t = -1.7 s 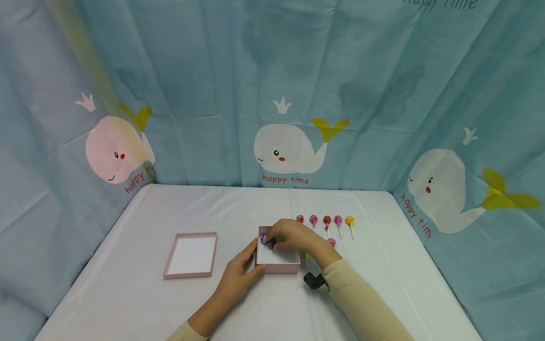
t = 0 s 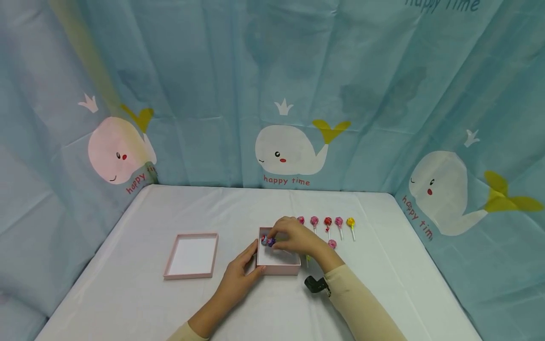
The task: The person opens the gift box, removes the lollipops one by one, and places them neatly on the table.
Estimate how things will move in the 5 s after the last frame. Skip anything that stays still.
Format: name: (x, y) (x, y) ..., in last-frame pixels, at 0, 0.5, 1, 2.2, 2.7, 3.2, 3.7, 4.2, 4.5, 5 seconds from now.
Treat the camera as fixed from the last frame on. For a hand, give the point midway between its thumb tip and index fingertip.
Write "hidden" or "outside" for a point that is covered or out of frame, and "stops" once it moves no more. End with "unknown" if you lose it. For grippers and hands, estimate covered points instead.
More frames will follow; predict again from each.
purple lollipop: (271, 242) (273, 235) (283, 227) (334, 224) (344, 228) (346, 235) (345, 239) stops
right hand: (264, 246) (266, 239) (276, 228) (329, 224) (339, 228) (342, 236) (340, 239) stops

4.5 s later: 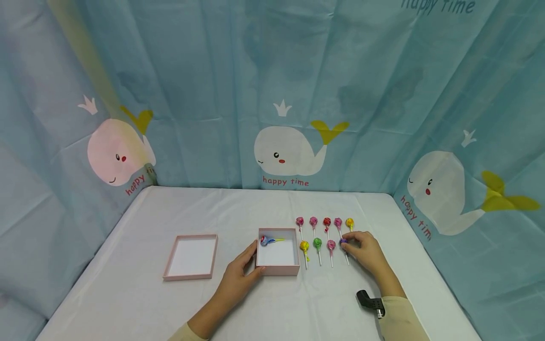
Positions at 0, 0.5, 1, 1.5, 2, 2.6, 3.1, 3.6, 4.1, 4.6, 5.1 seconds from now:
right hand: (339, 243) (339, 243) (339, 241) (339, 235) (330, 225) (305, 219) (283, 222) (268, 231) (260, 241) (259, 244) (257, 245)

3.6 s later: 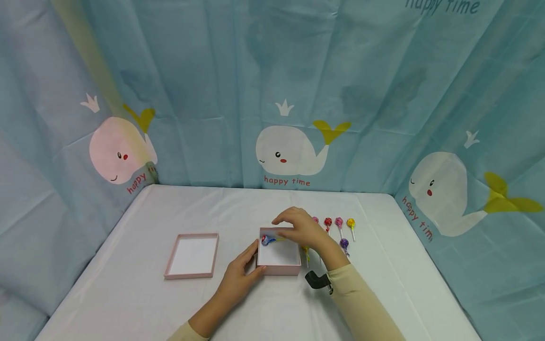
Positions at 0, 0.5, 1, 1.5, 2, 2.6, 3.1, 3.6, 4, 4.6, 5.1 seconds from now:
blue lollipop with yellow stick: (266, 240) (266, 240) (266, 241) (266, 242) (267, 247) (266, 245) (266, 237) (277, 231) (292, 230) (314, 231) (331, 229)
right hand: (269, 230) (261, 241) (260, 244) (259, 244) (261, 250) (258, 247) (258, 240) (269, 233) (285, 232) (308, 233) (326, 231)

